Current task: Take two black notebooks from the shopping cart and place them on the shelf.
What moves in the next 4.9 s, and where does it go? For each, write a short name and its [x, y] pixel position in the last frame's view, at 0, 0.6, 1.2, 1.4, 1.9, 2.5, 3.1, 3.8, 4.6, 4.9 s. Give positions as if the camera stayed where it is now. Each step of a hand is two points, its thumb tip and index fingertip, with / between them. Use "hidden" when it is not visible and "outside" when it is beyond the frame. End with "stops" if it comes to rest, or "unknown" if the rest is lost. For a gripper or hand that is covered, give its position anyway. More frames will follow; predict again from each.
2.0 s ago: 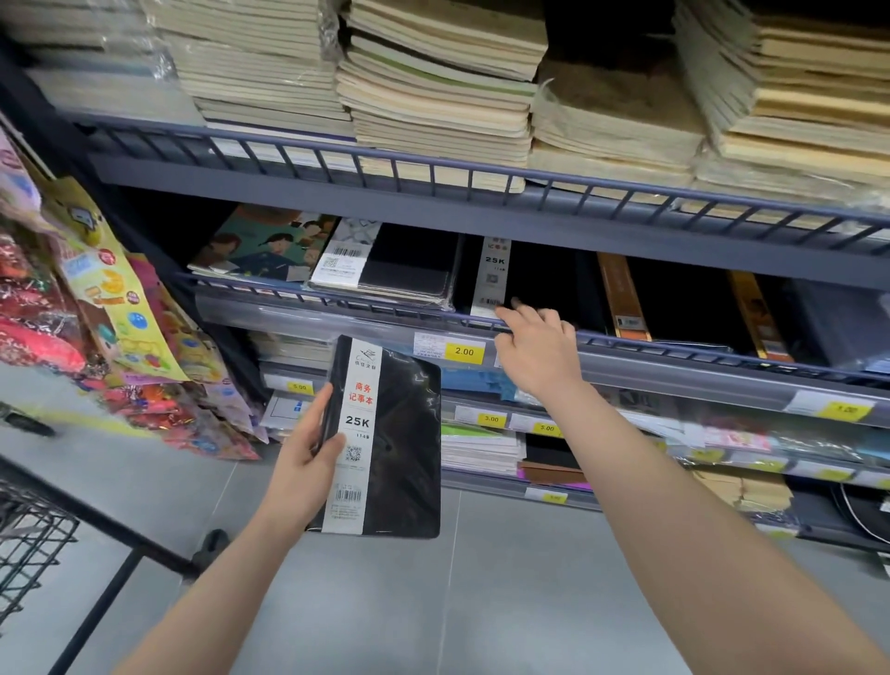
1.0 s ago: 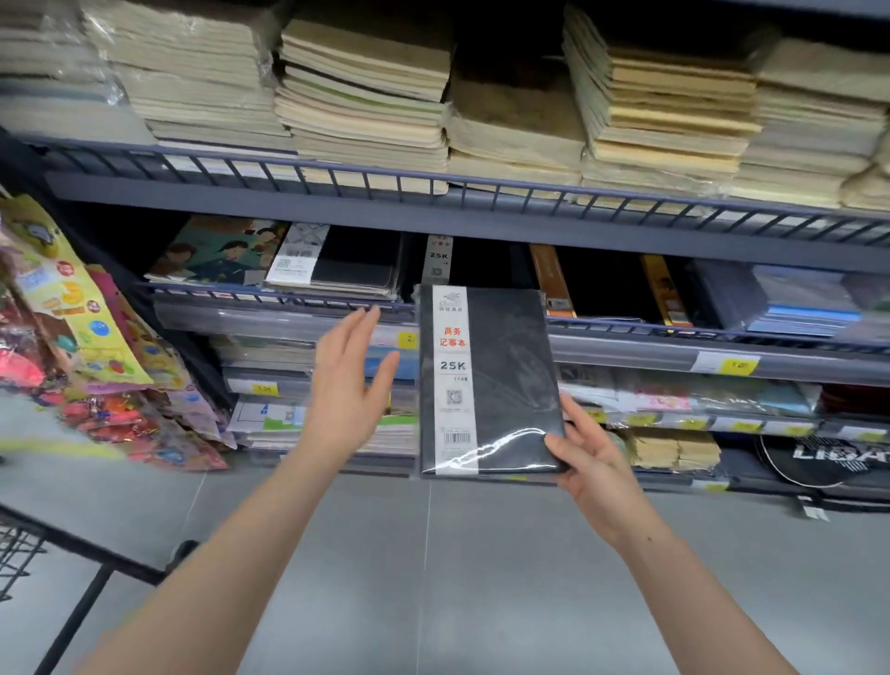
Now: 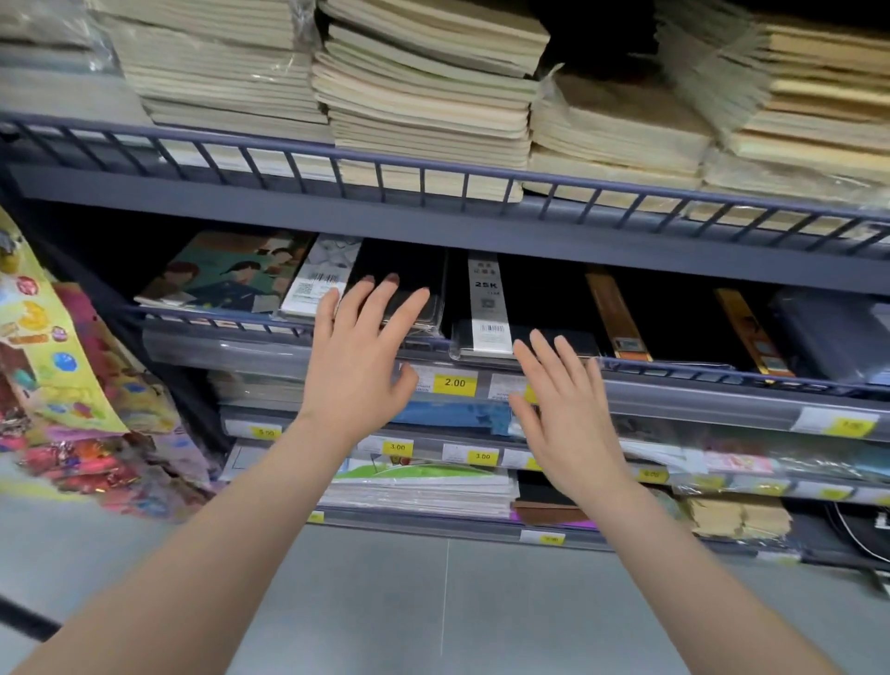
left hand: [402, 363]/[413, 291] [403, 366]/[412, 292] [396, 375]/[417, 291] [391, 373]/[416, 294] [392, 375]/[415, 297] [209, 608]/[180, 523] unknown
right hand: [515, 388]/[514, 341] [503, 368]/[511, 322] [495, 375]/[495, 324] [484, 369]/[484, 322] [481, 386]/[483, 337] [430, 485]/[437, 398] unknown

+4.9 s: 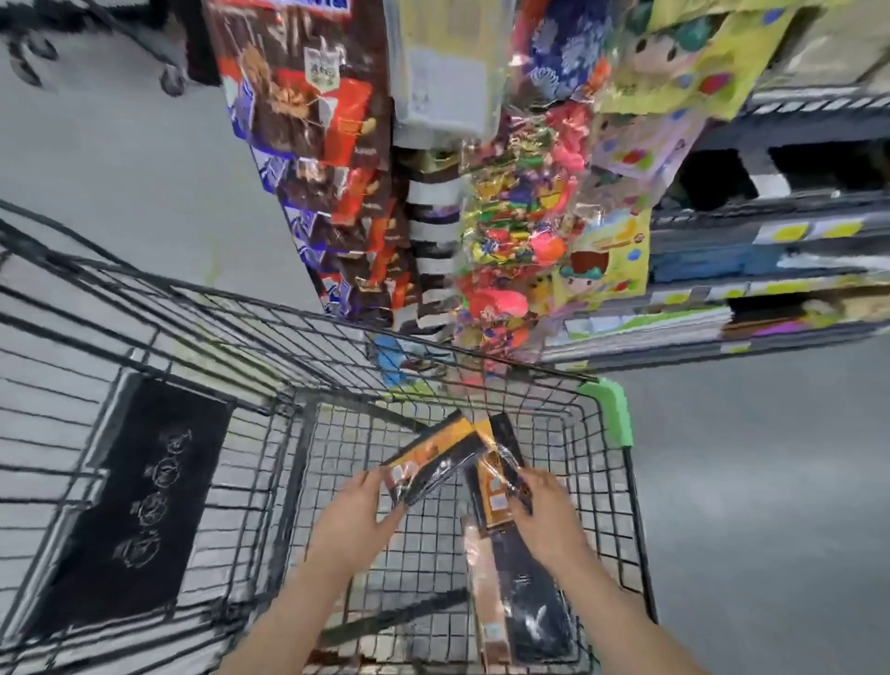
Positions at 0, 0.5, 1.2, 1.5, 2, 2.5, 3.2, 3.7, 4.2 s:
large black notebook with orange band: [517, 590] [517, 590] [517, 590] [506, 585] [513, 583] [459, 521] [307, 496] [308, 502] [401, 501]
small black notebook with orange band: [432, 458] [444, 467] [323, 493] [383, 487] [388, 485] [388, 485] [389, 486] [408, 483] [538, 488]
small black notebook with orange band: [496, 470] [496, 472] [376, 486] hidden hidden hidden hidden [369, 490] hidden
small black notebook with orange band: hidden hidden [290, 477] [348, 459] [354, 474] [354, 474] hidden hidden hidden
left hand: [402, 496]/[389, 461] [440, 487]/[417, 461] [325, 486]/[313, 476] [382, 489]/[369, 477] [488, 591]/[478, 551] [434, 506]/[429, 470] [283, 472]/[269, 443] [285, 474]/[271, 440] [379, 465]/[359, 410]
right hand: [510, 493]/[511, 468] [495, 481]/[515, 452] [381, 498]/[402, 467] [480, 514]/[495, 486] [520, 552]/[544, 527] [485, 494]/[497, 470] [390, 505]/[419, 491] [423, 500]/[426, 481] [563, 515]/[578, 459]

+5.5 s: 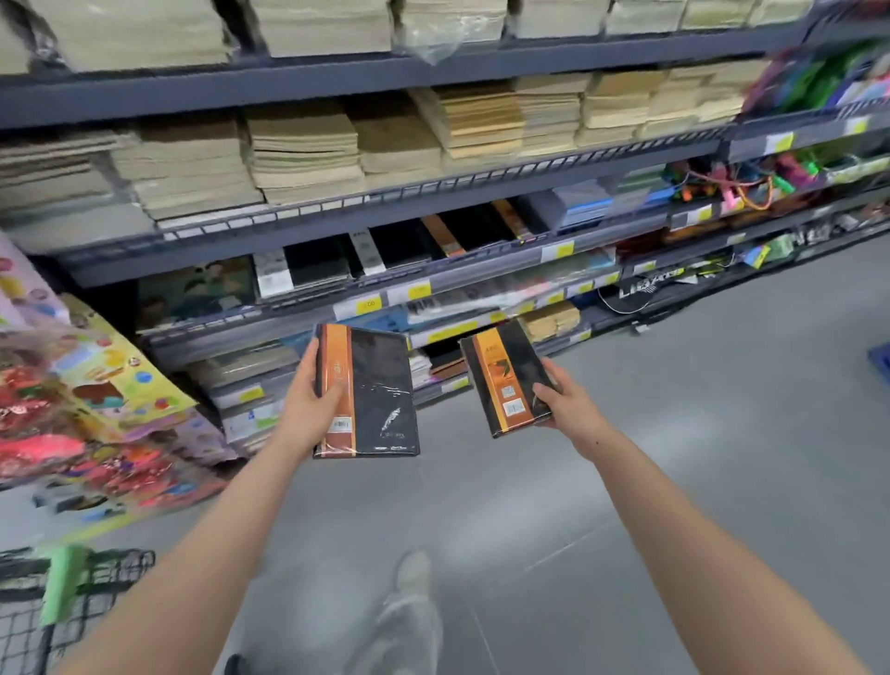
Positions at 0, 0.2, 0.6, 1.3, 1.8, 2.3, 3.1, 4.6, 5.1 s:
large black notebook with orange band: [366, 391] [401, 338] [462, 290] [486, 268] [481, 272] [483, 272] [508, 255] [478, 224] [470, 226]
small black notebook with orange band: [509, 376] [531, 322] [571, 259] [533, 224] [532, 213] [524, 215] stops
left hand: [342, 378]/[318, 336] [379, 324]/[358, 281] [444, 281]/[417, 248] [464, 266]/[445, 239] [458, 270]/[439, 242] [461, 269]/[444, 242] [486, 252]/[463, 228] [453, 272]/[439, 254] [454, 278]/[447, 248]
right hand: [536, 385]/[535, 358] [557, 328]/[555, 305] [595, 264]/[585, 245] [554, 225]/[557, 215] [532, 247]/[523, 231] [556, 257]/[524, 236] [529, 263]/[520, 253] [476, 251]/[469, 237] [473, 254]/[462, 239]

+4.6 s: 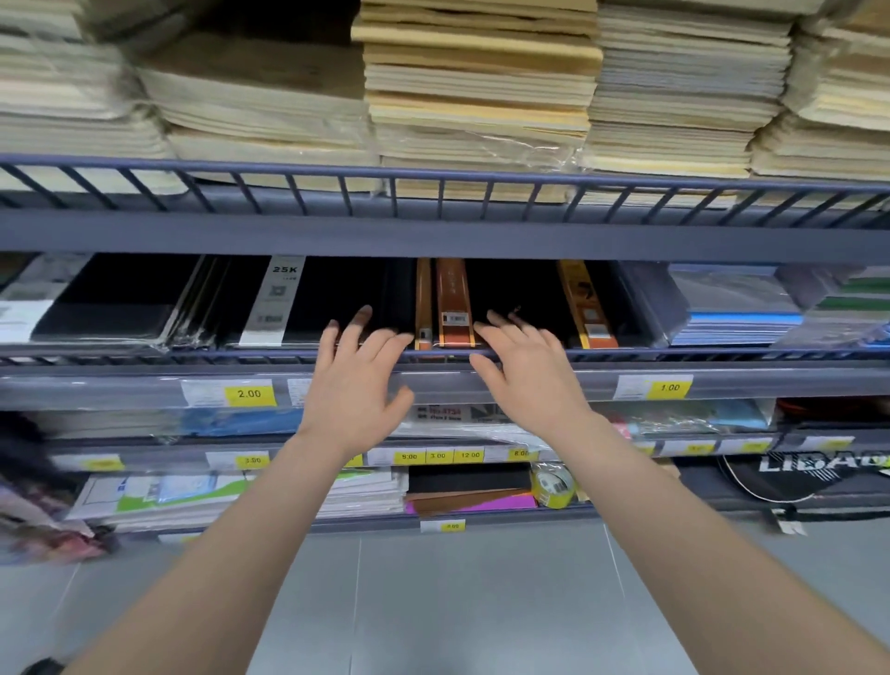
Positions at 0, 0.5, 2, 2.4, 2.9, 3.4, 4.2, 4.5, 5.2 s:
large black notebook with orange band: [489, 302] [474, 302] stops

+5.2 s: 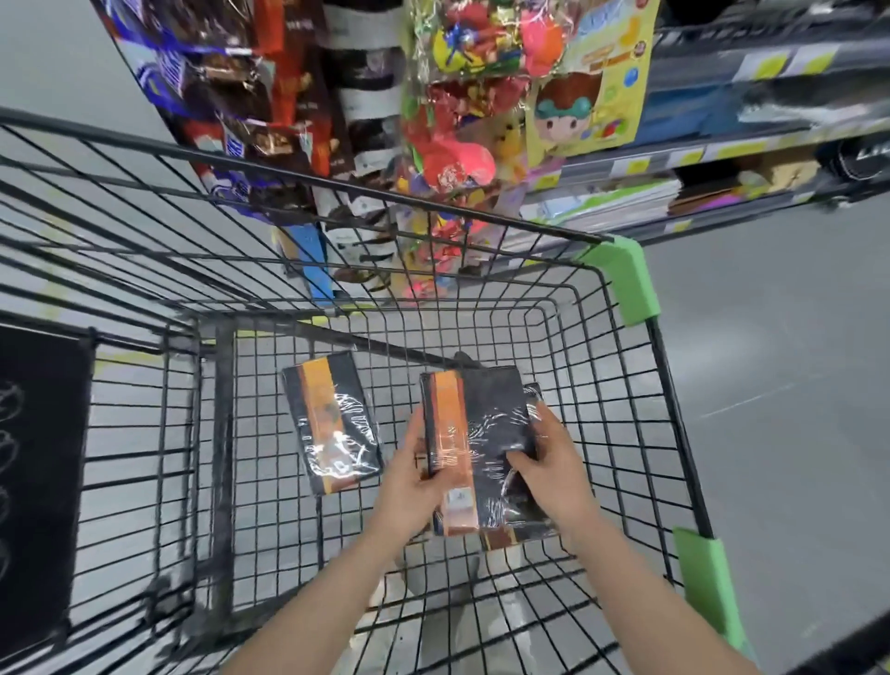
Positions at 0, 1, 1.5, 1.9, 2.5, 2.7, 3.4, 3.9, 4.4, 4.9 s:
large black notebook with orange band: [477, 448] [212, 416] [223, 445] [223, 435] [430, 371] [645, 338] outside outside outside outside
small black notebook with orange band: [335, 422] [333, 421] [351, 417] [398, 411] [635, 364] [774, 344] outside outside outside outside
left hand: [463, 470]/[430, 401] [187, 449]/[127, 390] [205, 474]/[158, 416] [197, 473]/[142, 406] [409, 444]/[345, 320] [658, 389]/[604, 249] outside outside outside outside
right hand: [505, 453]/[519, 399] [335, 427]/[354, 386] [343, 429]/[368, 402] [401, 415]/[409, 370] [713, 404]/[718, 317] [881, 388]/[870, 318] outside outside outside outside

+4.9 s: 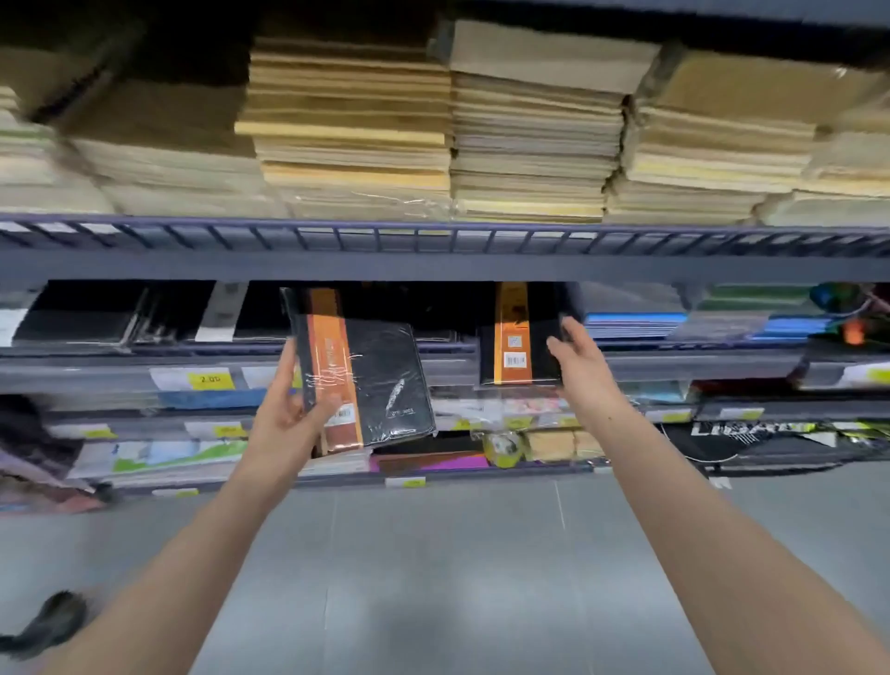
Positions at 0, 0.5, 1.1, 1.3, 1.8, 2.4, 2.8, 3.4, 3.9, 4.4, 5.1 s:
large black notebook with orange band: [364, 373] [366, 369] [363, 371] [364, 374] [366, 377] [369, 381] [407, 353] [384, 309] [375, 313] [356, 318] [356, 318]
small black notebook with orange band: [523, 333] [522, 322] [520, 302] stops
left hand: [338, 397]/[298, 337] [344, 388]/[303, 327] [345, 390]/[303, 328] [349, 393]/[309, 328] [351, 397]/[308, 330] [370, 396]/[322, 331] [335, 359]/[323, 320] [339, 385]/[342, 319] [339, 388]/[348, 319] [348, 368]/[335, 305] outside/[13, 456]
right hand: [552, 335]/[560, 310] [532, 406]/[500, 350] [529, 357]/[499, 329] [521, 341]/[497, 324] [519, 357]/[489, 326] [435, 406]/[445, 361] [465, 383]/[482, 335] [433, 313]/[462, 287] [436, 318]/[444, 297] [432, 329]/[444, 300] [165, 512]/[230, 424]

